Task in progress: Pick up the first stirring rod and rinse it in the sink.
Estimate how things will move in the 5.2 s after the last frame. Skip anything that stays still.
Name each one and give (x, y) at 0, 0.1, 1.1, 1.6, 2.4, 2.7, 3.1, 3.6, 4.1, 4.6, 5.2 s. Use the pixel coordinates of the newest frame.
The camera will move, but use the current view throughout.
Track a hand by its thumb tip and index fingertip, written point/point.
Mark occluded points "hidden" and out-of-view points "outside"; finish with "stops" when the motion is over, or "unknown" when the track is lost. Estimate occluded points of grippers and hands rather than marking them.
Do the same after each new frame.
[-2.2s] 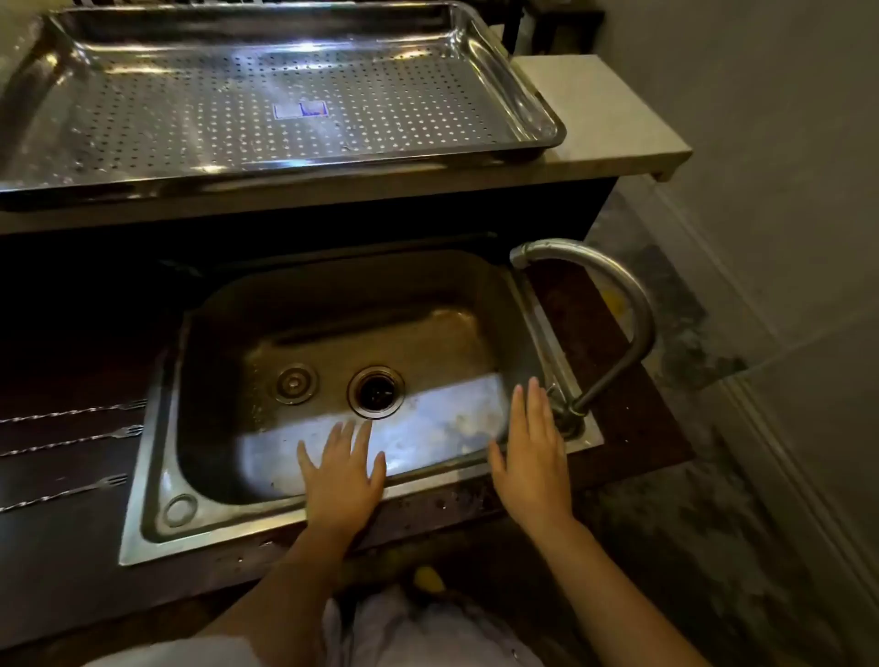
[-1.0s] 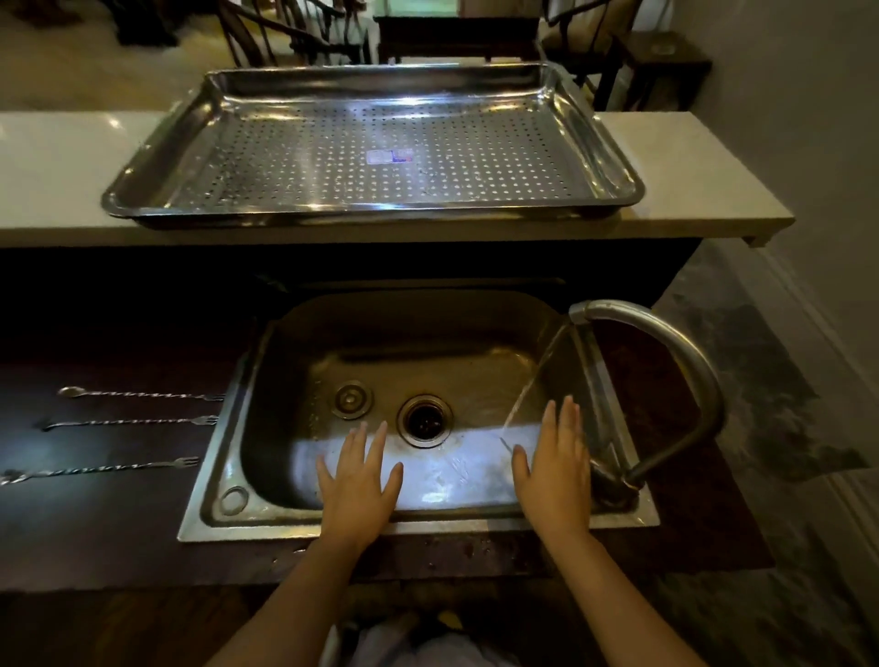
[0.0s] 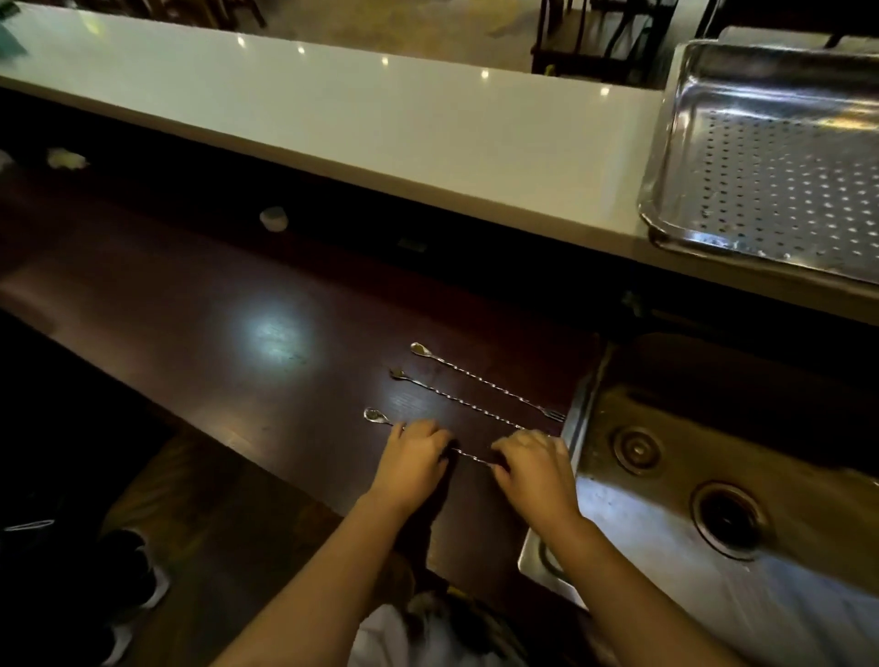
twisted metal stirring rod: (453, 450) (452, 448) (478, 440) (722, 467) outside outside outside outside outside outside outside
left hand: (447, 451)/(454, 431) (449, 444)/(457, 426) (470, 448)/(472, 444) (668, 450)/(672, 446) outside outside outside outside outside outside outside
right hand: (491, 459)/(488, 441) (488, 456)/(488, 443) (517, 469)/(512, 473) (795, 537)/(793, 539) outside outside outside outside outside outside outside

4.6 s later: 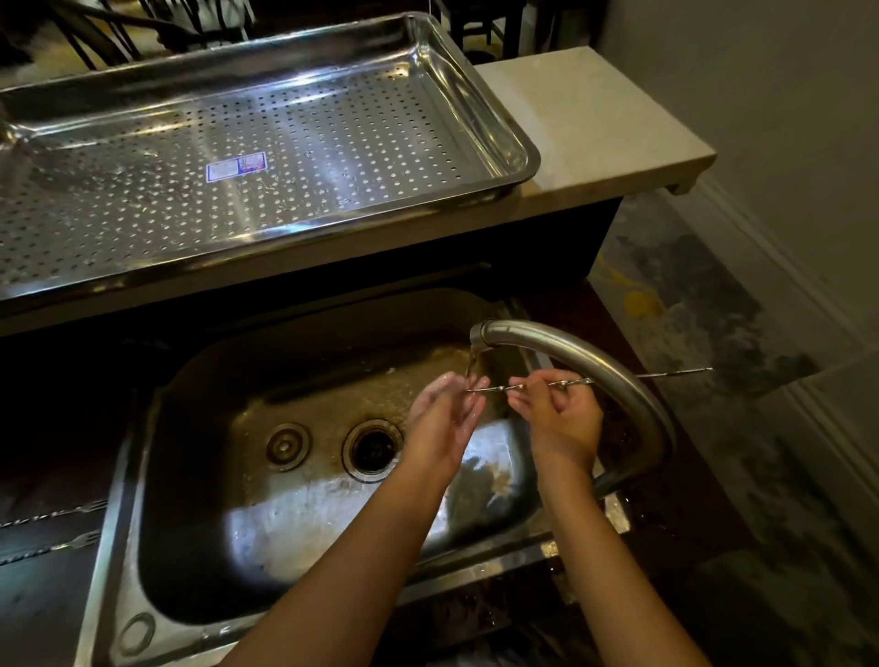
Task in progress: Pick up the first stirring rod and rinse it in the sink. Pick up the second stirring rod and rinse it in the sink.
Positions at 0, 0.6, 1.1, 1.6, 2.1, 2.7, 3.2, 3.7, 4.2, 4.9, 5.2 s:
twisted metal stirring rod: (577, 382) (565, 393) (433, 380) (386, 393) (323, 407) (87, 543) (8, 618) (34, 617) (29, 622) stops
twisted metal stirring rod: (41, 551) (41, 551) (41, 551) (41, 551) (41, 551) (41, 551) (41, 551) (41, 551) (41, 551) (33, 553) (70, 509)
left hand: (460, 378)/(468, 371) (443, 367)/(456, 364) (351, 365)/(375, 361) (303, 388)/(324, 379) (233, 410)/(253, 397) outside outside outside outside outside/(9, 555) outside
right hand: (529, 373)/(528, 374) (528, 376)/(525, 377) (468, 373)/(464, 372) (463, 383)/(475, 375) (426, 396)/(414, 393) (156, 548)/(149, 537) (34, 616)/(30, 614) (47, 606)/(46, 611) (45, 563)/(49, 533) (53, 540)/(51, 547) (119, 513)/(100, 512)

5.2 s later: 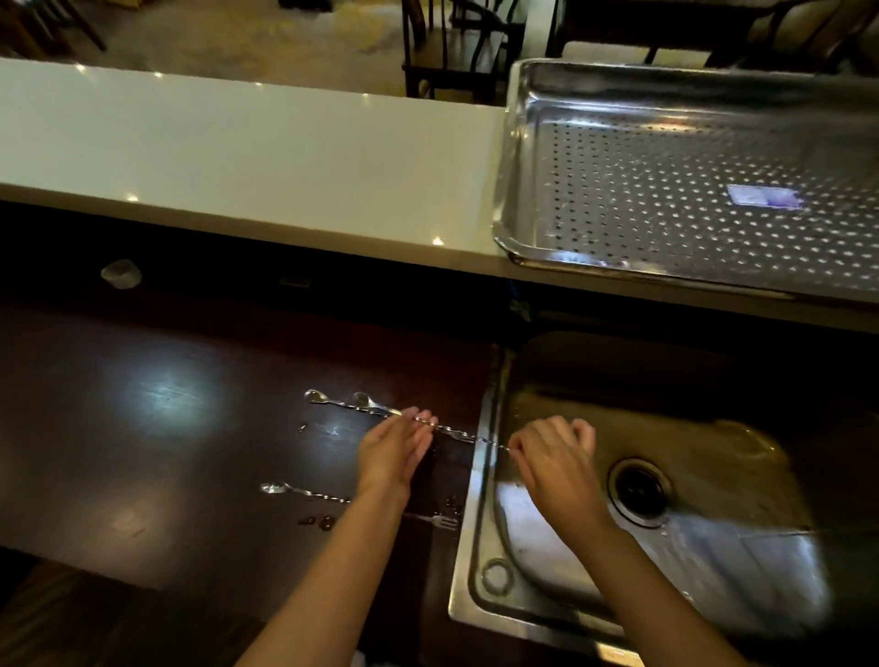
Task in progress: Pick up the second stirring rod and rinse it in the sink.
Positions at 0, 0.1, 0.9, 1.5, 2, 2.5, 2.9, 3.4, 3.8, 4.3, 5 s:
twisted metal stirring rod: (446, 430) (483, 424) (841, 472) outside outside outside outside outside outside outside outside
left hand: (413, 415)/(421, 413) (453, 411)/(464, 406) (773, 445)/(788, 445) (832, 487)/(844, 487) outside outside outside outside outside outside (787, 431)/(769, 420)
right hand: (519, 464)/(519, 459) (562, 458)/(563, 456) outside outside outside outside outside outside outside outside outside

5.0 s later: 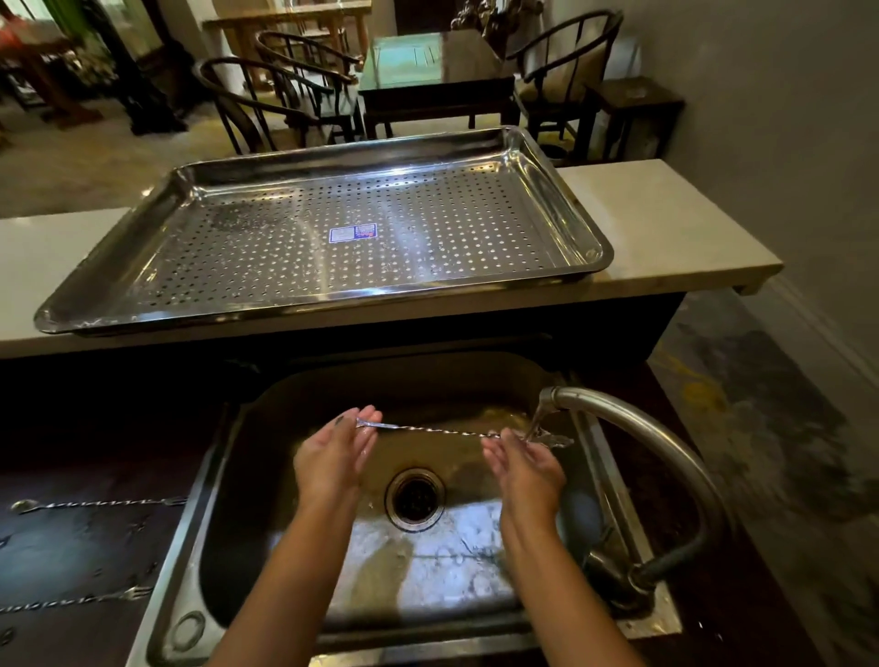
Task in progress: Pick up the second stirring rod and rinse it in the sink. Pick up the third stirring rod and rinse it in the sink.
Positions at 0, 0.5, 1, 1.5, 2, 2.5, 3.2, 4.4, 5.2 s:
twisted metal stirring rod: (456, 433) (434, 433) (415, 443) (211, 513) (84, 555) (105, 553) stops
twisted metal stirring rod: (99, 503) (99, 503) (99, 503) (99, 503) (99, 503) (99, 503) (99, 503) (234, 454) (423, 441)
left hand: (353, 412)/(360, 406) (414, 423)/(433, 419) (390, 432)/(408, 426) (167, 507)/(169, 501) (15, 568)/(9, 570) (34, 561)/(26, 566) (40, 540)/(48, 536) (197, 449)/(195, 449) (374, 439)/(377, 437)
right hand: (504, 433)/(503, 434) (519, 432)/(521, 431) (521, 427)/(506, 446) (275, 523)/(267, 523) (142, 538)/(122, 545) (145, 535)/(149, 537) (146, 509)/(152, 489) (278, 457)/(268, 461) (504, 435)/(495, 441)

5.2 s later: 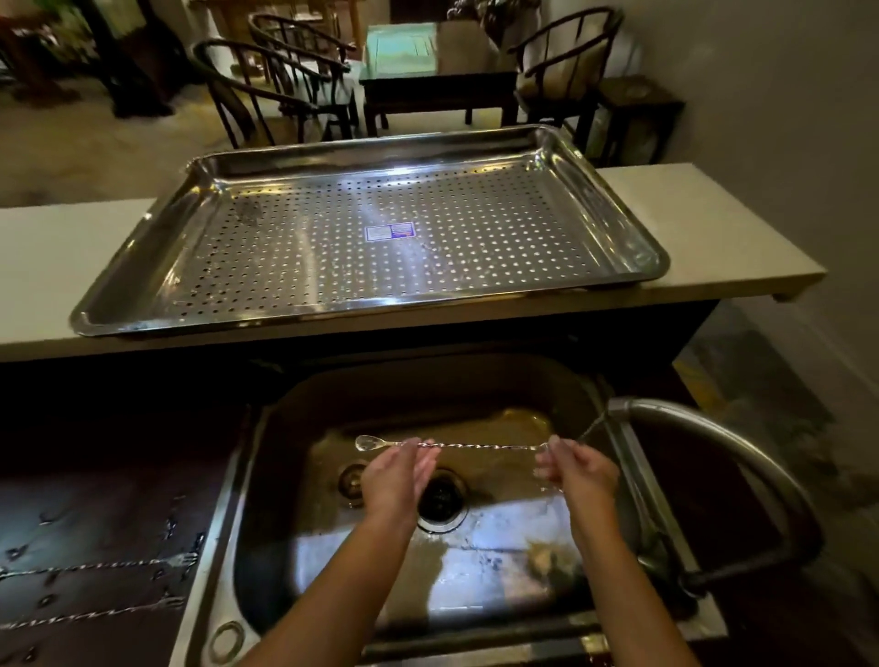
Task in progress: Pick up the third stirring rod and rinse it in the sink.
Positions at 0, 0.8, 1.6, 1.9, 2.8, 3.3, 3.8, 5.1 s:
twisted metal stirring rod: (464, 446) (547, 457) (664, 478) (711, 485) (719, 483) (679, 484) (610, 451) (492, 443)
left hand: (418, 444)/(418, 442) (500, 450)/(502, 453) (578, 454)/(589, 456) (583, 448)/(582, 446) (568, 436)/(582, 440) (552, 431)/(563, 428) (509, 424)/(507, 413) (431, 431)/(450, 426)
right hand: (550, 441)/(541, 447) (589, 447)/(561, 453) (627, 467)/(611, 462) (671, 468)/(652, 466) (668, 462)/(660, 464) (632, 463)/(619, 468) (530, 431)/(525, 429) (583, 433)/(568, 445)

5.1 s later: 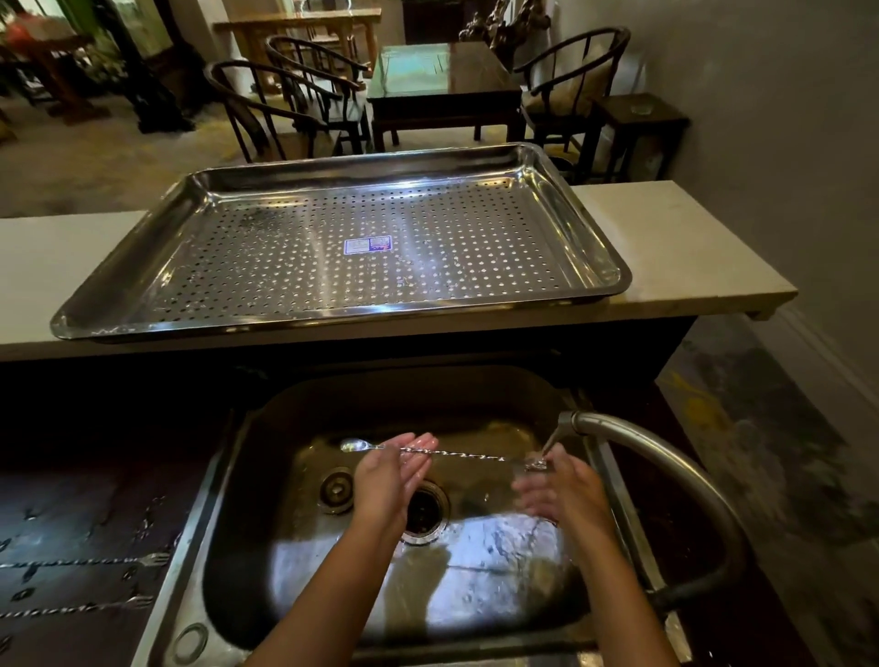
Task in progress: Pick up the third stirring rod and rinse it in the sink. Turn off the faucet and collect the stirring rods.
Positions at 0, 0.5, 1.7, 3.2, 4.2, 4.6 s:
twisted metal stirring rod: (448, 454) (343, 457) (48, 516) (82, 548) stops
left hand: (397, 440)/(417, 436) (321, 442)/(330, 438) (45, 520)/(32, 523) (382, 564)/(380, 539) (403, 585)/(386, 534) (402, 584)/(383, 534)
right hand: (547, 446)/(531, 459) (455, 456)/(443, 466) (180, 506)/(176, 510) (482, 563)/(485, 524) (538, 604)/(541, 563) (527, 630)/(540, 595)

